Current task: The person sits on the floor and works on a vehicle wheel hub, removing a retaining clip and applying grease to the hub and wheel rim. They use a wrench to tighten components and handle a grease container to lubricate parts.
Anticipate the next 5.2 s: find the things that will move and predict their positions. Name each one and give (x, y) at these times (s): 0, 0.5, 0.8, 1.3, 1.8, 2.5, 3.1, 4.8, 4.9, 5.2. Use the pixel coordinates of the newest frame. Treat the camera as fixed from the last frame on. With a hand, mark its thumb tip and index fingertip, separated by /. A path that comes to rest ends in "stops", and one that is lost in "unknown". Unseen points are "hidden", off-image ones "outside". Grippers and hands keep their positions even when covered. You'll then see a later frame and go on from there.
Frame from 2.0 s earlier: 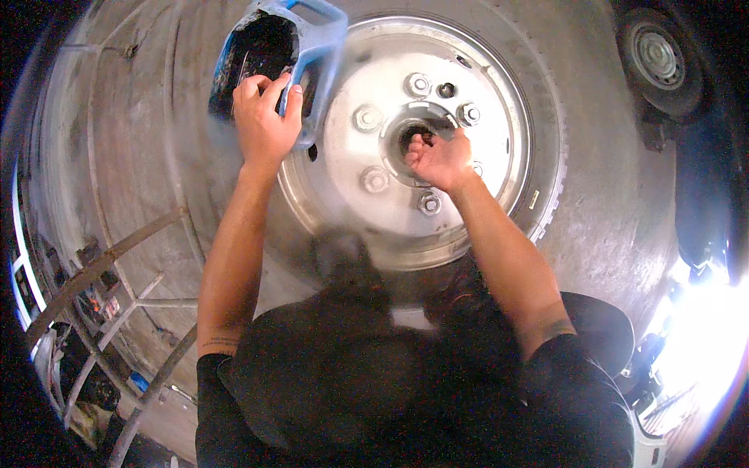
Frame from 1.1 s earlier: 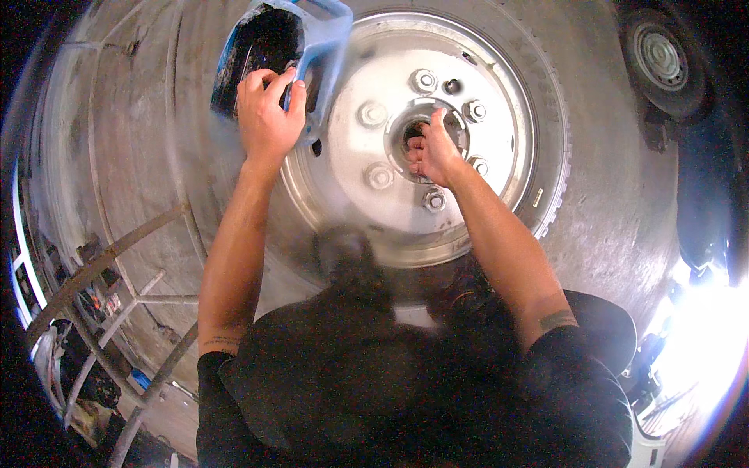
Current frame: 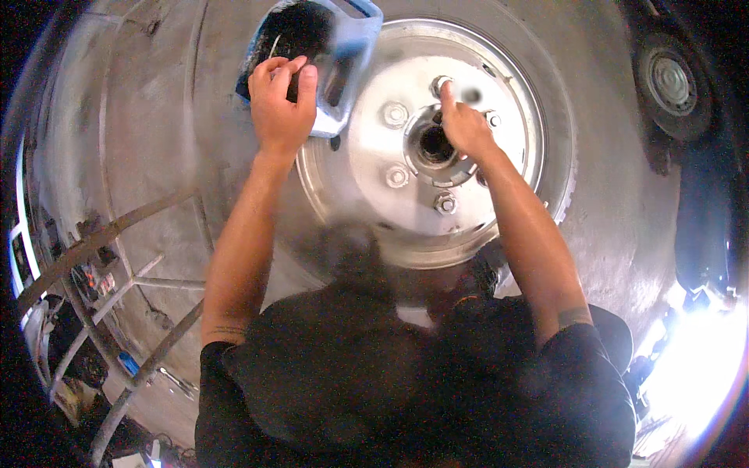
left hand: (314, 71)/(303, 60) (272, 70)/(264, 59) (274, 73)/(269, 63) (266, 80)/(268, 65) (270, 126)/(264, 109) (269, 125)/(262, 112) (267, 121)/(259, 107) (272, 131)/(269, 108) stops
right hand: (444, 84)/(448, 118) (333, 129)/(305, 103) (330, 133)/(302, 96) (313, 147)/(301, 99) (454, 130)/(444, 153) (449, 128)/(421, 152) (462, 142)/(424, 134) (448, 122)/(423, 139) (446, 120)/(423, 141) (430, 125)/(425, 161)

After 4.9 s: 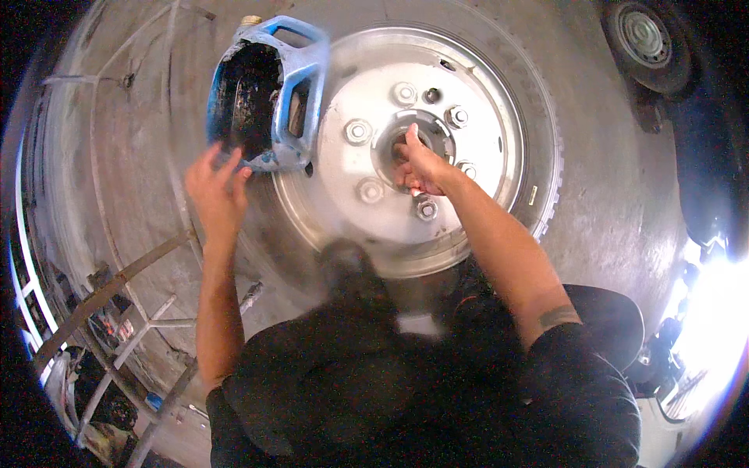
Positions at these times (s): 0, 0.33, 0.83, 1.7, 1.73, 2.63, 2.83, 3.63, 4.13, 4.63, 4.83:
left hand: (245, 170)/(238, 149) (247, 169)/(237, 150) (247, 169)/(237, 149) (218, 174)/(211, 157) (219, 176)/(213, 158) (247, 170)/(238, 149) stops
right hand: (413, 125)/(398, 149) (397, 133)/(403, 169) (390, 149)/(416, 170) (238, 198)/(254, 174) (239, 199)/(253, 171) (434, 170)/(423, 158) (432, 167)/(429, 162) (406, 145)/(408, 163) (410, 146)/(406, 158) (430, 134)/(404, 138) (306, 154)/(310, 119)

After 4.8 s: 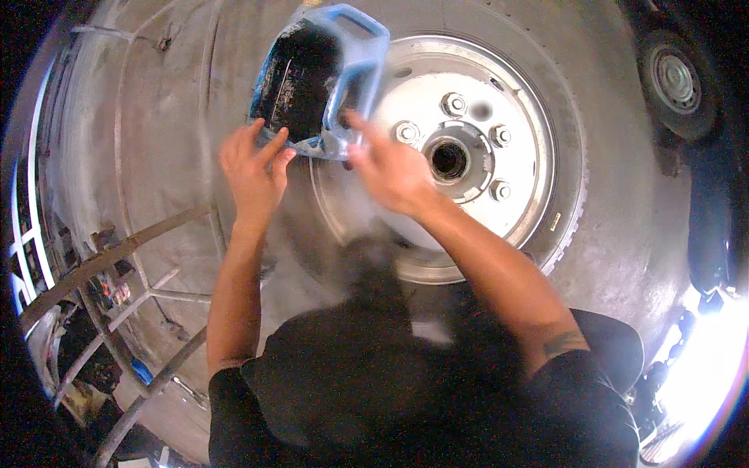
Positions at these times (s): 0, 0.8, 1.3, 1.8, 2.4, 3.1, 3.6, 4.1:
right hand: (359, 146)/(364, 113) (311, 175)/(318, 125) (377, 155)/(387, 152) (439, 135)/(445, 173) (449, 138)/(438, 169) (472, 146)/(437, 150) (478, 162)/(446, 138) (473, 158)/(447, 143)

